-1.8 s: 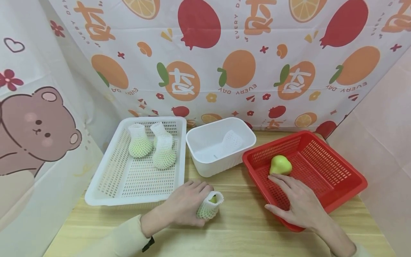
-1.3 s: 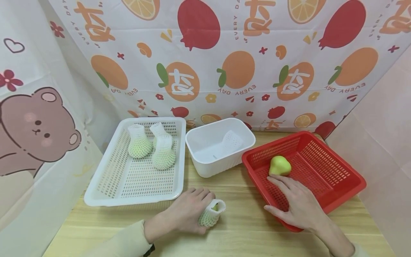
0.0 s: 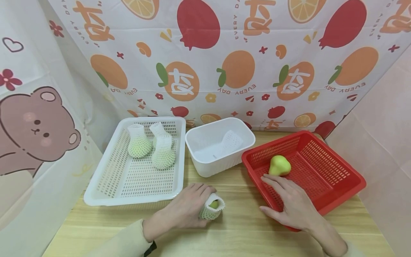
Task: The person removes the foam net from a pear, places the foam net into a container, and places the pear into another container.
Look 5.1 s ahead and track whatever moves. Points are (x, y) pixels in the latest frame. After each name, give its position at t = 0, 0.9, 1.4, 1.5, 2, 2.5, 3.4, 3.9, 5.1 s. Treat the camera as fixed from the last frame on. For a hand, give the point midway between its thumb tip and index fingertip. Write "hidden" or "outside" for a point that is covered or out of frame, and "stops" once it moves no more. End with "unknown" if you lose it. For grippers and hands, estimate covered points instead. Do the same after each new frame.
green pear: (211, 209) (220, 193) (224, 194) (225, 195) (230, 197) (233, 197) (242, 195) (244, 192) (232, 191)
white foam net: (212, 208) (220, 193) (223, 194) (224, 194) (229, 197) (231, 197) (237, 194) (237, 192) (230, 192)
left hand: (202, 208) (209, 195) (213, 197) (214, 197) (219, 199) (222, 201) (214, 198) (210, 197) (222, 192)
right hand: (250, 194) (232, 194) (225, 196) (224, 197) (222, 199) (223, 198) (230, 196) (235, 193) (224, 197)

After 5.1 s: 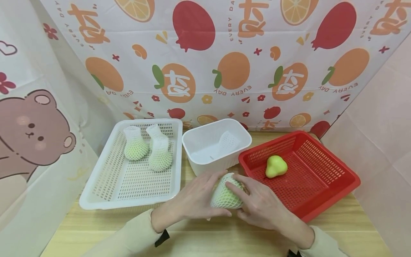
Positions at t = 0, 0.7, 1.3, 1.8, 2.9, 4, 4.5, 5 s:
green pear: (229, 191) (225, 196) (223, 196) (225, 197) (234, 195) (250, 183) (261, 179) (275, 178)
white foam net: (227, 192) (224, 196) (220, 196) (222, 197) (229, 195) (225, 187) (221, 184) (222, 175)
left hand: (219, 192) (215, 196) (211, 197) (213, 196) (219, 194) (213, 187) (209, 184) (209, 176)
right hand: (221, 197) (221, 203) (228, 198) (224, 196) (225, 197) (242, 187) (255, 182) (269, 180)

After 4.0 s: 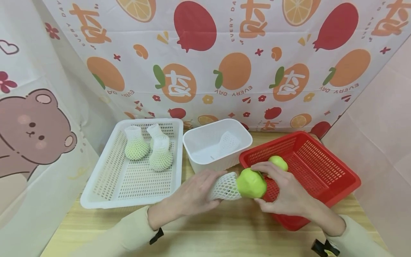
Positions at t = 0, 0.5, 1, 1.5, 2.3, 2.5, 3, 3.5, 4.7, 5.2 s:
green pear: (250, 183) (261, 179) (276, 178) (283, 177) (287, 175) (288, 175) (287, 175) (287, 174) (284, 175) (281, 181)
white foam net: (225, 187) (222, 184) (222, 176) (222, 158) (218, 136) (217, 136) (213, 140) (211, 144) (207, 147) (207, 147)
left hand: (213, 187) (210, 184) (210, 177) (209, 159) (208, 138) (207, 138) (199, 142) (198, 142) (195, 154) (192, 164)
right hand: (243, 187) (256, 182) (269, 180) (276, 180) (281, 179) (282, 179) (282, 180) (281, 179) (275, 177) (270, 183)

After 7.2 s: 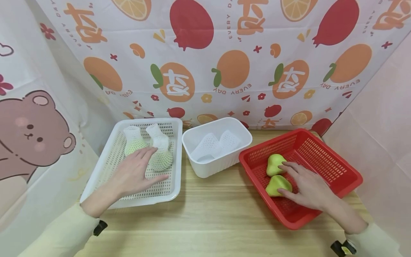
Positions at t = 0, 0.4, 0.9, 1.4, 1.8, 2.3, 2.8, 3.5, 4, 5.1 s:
left hand: (150, 163) (148, 162) (144, 157) (142, 152) (144, 150) (145, 152) (146, 157) (152, 161) (153, 161) (144, 159)
right hand: (268, 180) (260, 182) (251, 187) (247, 189) (247, 190) unknown

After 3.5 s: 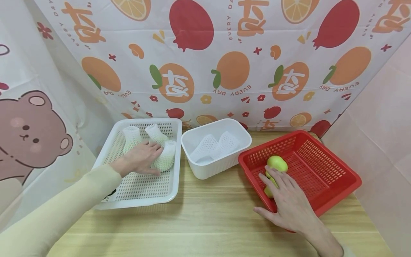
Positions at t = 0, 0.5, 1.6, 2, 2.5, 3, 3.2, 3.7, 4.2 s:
pear wrapped in foam net: (165, 157) (165, 158) (161, 154) (158, 151) (163, 149) (174, 156) (179, 160) (192, 169) (204, 185)
left hand: (150, 162) (152, 162) (142, 160) (139, 157) (146, 156) (158, 163) (163, 165) (176, 173) (186, 191)

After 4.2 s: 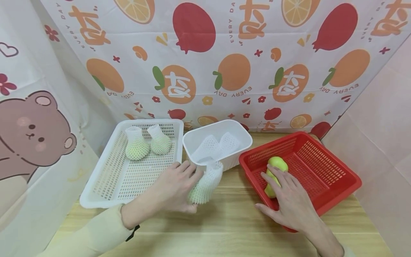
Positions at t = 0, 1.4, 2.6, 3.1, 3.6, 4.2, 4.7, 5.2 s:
pear wrapped in foam net: (206, 183) (212, 214) (217, 208) (222, 200) (227, 201) (229, 200) (230, 200) (233, 201)
left hand: (188, 190) (193, 221) (200, 211) (206, 203) (210, 203) (212, 204) (214, 206) (216, 208)
right hand: (249, 190) (250, 191) (239, 196) (229, 203) (223, 205) stops

